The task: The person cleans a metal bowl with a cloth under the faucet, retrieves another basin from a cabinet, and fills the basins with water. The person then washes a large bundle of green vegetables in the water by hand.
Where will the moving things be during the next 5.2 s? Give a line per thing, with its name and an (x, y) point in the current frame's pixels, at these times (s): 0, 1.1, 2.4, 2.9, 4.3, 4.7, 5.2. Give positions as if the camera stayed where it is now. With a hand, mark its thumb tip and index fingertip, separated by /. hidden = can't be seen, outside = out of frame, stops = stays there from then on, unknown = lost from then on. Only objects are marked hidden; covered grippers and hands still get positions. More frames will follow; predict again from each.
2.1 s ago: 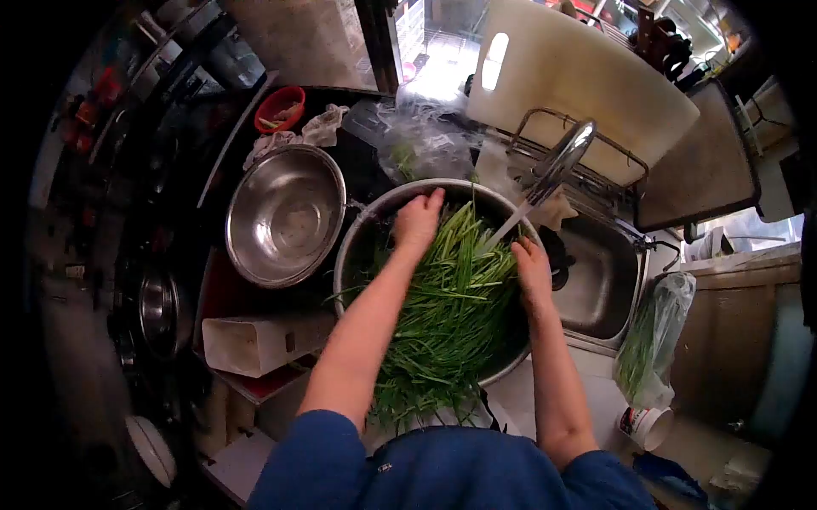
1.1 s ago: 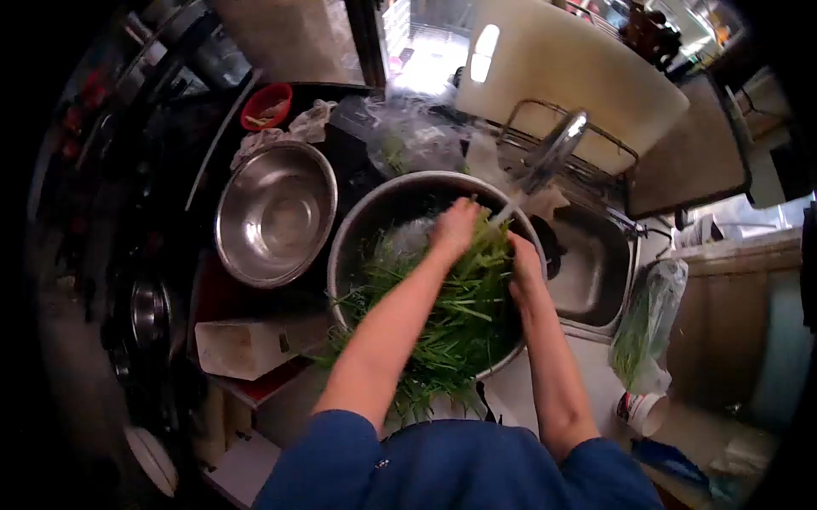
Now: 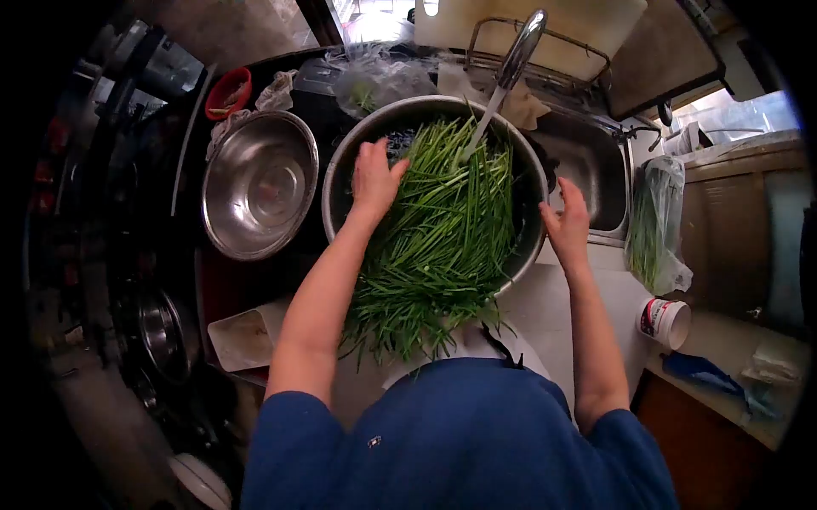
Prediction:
large metal basin: (437, 204) (448, 213) (445, 208) (445, 208) (445, 222) stops
smaller shiny steel bowl: (260, 185) (260, 185) (260, 185) (260, 185) (260, 156) (273, 118) (365, 80)
crumpled clear plastic bag with leftover greens: (379, 80) (379, 80) (253, 56) (197, 169) (270, 249) (281, 187) (335, 142)
left hand: (403, 161)/(389, 145) (428, 135)/(409, 100) (200, 63)/(198, 57) (163, 179)/(148, 168) (251, 225)/(264, 221) (253, 178)/(257, 171) (323, 132)/(328, 125)
right hand: (547, 204)/(556, 185) (539, 275)/(530, 267) (567, 145)/(563, 133) (539, 110)/(535, 105) (542, 231)/(539, 222) (542, 237)/(538, 232) (543, 238)/(535, 232)

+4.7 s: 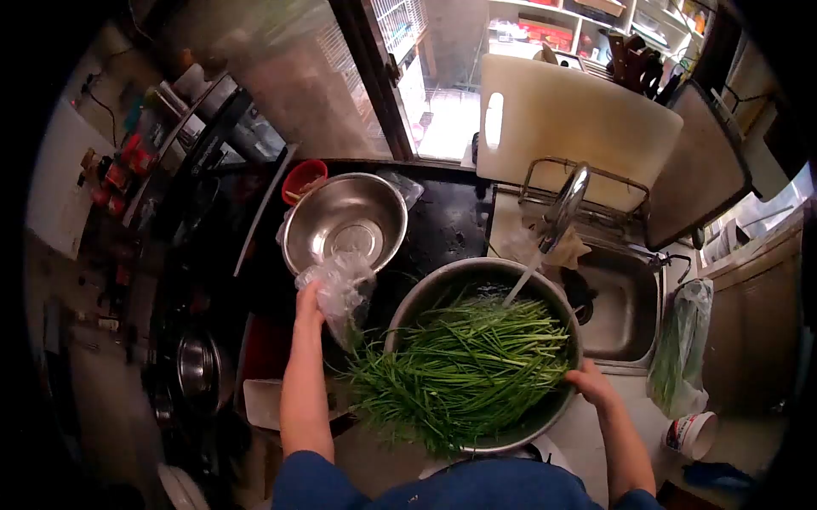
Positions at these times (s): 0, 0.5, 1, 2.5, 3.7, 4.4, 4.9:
smaller shiny steel bowl: (345, 227) (432, 209) (436, 217) stops
crumpled clear plastic bag with leftover greens: (342, 291) (403, 266) (329, 276) (250, 344) outside hidden hidden
curved chrome faucet spout: (567, 204) (567, 204) (567, 204) (568, 203) (556, 156) stops
left hand: (320, 279)/(324, 272) (388, 257)/(393, 250) (297, 269)/(298, 259) (230, 343)/(231, 330) outside unknown
right hand: (566, 375)/(564, 369) (565, 377)/(561, 370) (600, 324)/(595, 312) (581, 178)/(578, 199) outside/(605, 501) unknown

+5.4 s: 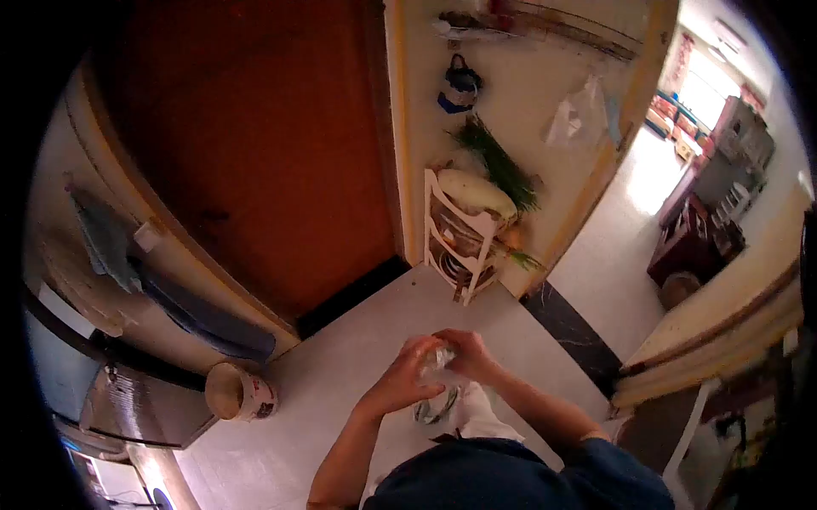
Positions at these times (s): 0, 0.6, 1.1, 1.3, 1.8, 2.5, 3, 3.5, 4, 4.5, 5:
crumpled clear plastic bag with leftover greens: (438, 376) (496, 166) hidden hidden hidden hidden hidden hidden hidden hidden hidden
left hand: (439, 387)/(442, 346) (353, 338)/(342, 328) (372, 504)/(356, 497) outside outside unknown
right hand: (438, 363)/(435, 341) (506, 155)/(505, 139) (425, 286)/(416, 274) (402, 424)/(392, 414) outside unknown

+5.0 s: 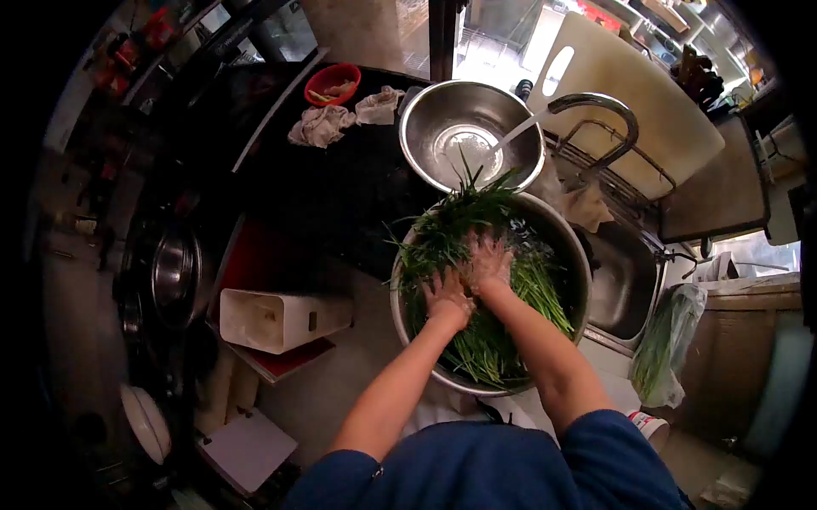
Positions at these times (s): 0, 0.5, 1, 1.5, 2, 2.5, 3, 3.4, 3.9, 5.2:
bundle of green chives: (475, 287) (475, 286) (491, 294) (487, 297) (484, 304) (497, 308) (488, 302) (481, 300) (485, 304) (503, 294)
left hand: (472, 297)/(457, 269) (436, 287)/(409, 276) (475, 258)/(463, 234) (460, 272)/(459, 244) (479, 278)/(468, 247) (487, 239)/(500, 211) (472, 281)/(456, 247) (486, 299)/(469, 257) (465, 302)/(450, 270) (499, 286)/(467, 266)
right hand: (459, 262)/(471, 229) (485, 207)/(488, 212) (479, 260)/(479, 245) (475, 279)/(474, 251) (467, 286)/(463, 259) (536, 247)/(537, 239) (518, 274)/(521, 246) (483, 307)/(493, 271) (514, 296)/(515, 257) (529, 298)/(554, 259)

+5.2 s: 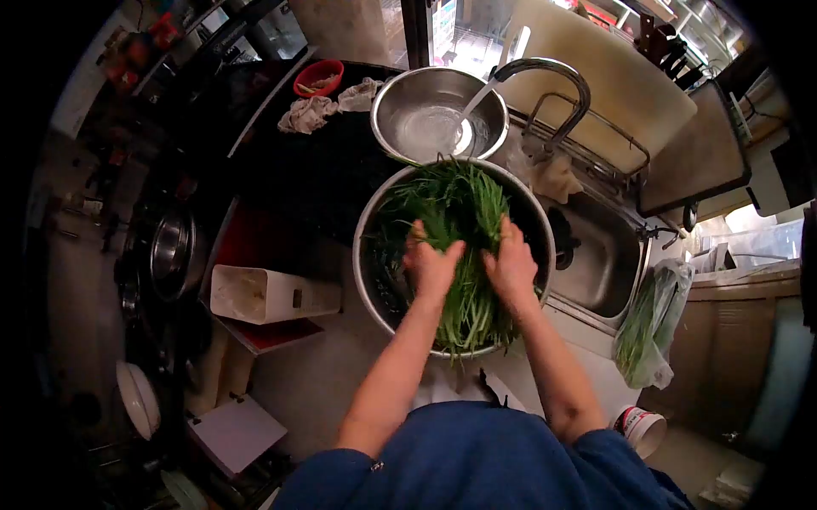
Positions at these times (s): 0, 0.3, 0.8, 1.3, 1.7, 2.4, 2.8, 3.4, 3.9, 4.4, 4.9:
left hand: (455, 245)/(424, 226) (445, 268)/(420, 235) (464, 269)/(446, 236) (438, 273)/(433, 239) (429, 248)/(405, 256) (415, 243)/(406, 226) (418, 245)/(389, 231) (406, 240)/(402, 239) (412, 239)/(374, 220) (461, 265)/(439, 226) (445, 257)/(435, 228)
right hand: (486, 257)/(509, 217) (481, 257)/(505, 217) (466, 270)/(476, 235) (497, 249)/(510, 227) (486, 236)/(493, 247) (508, 242)/(515, 232) (528, 243)/(536, 224) (485, 245)/(483, 245) (512, 248)/(525, 226) (468, 265)/(483, 231) (476, 269)/(485, 237)

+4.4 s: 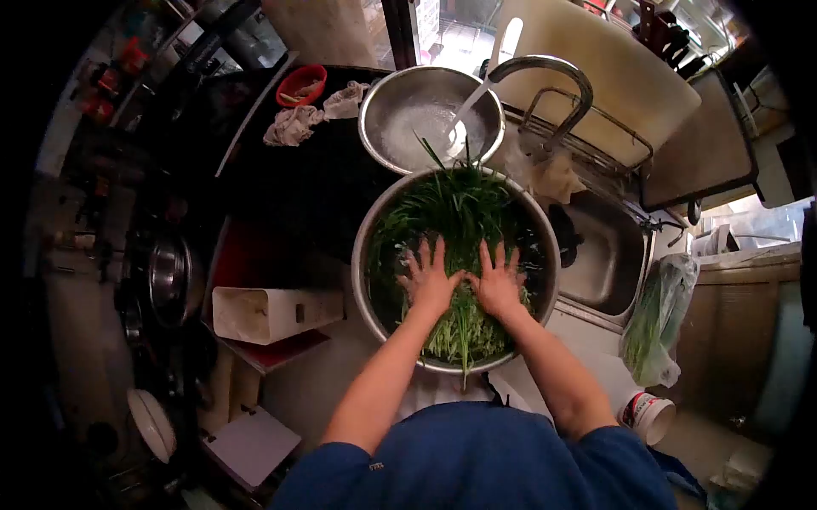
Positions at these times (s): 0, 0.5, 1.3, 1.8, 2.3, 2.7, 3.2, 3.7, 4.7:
left hand: (464, 278)/(438, 239) (446, 271)/(434, 241) (444, 250)/(440, 218) (443, 253)/(450, 214) (440, 252)/(452, 216) (420, 263)/(379, 242) (459, 270)/(446, 236) (438, 267)/(394, 226) (442, 320)/(441, 273)
right hand: (471, 277)/(484, 241) (480, 282)/(487, 247) (476, 237)/(488, 199) (447, 260)/(450, 234) (463, 265)/(454, 237) (491, 256)/(520, 231) (480, 267)/(485, 241) (490, 280)/(525, 238) (486, 312)/(489, 272)

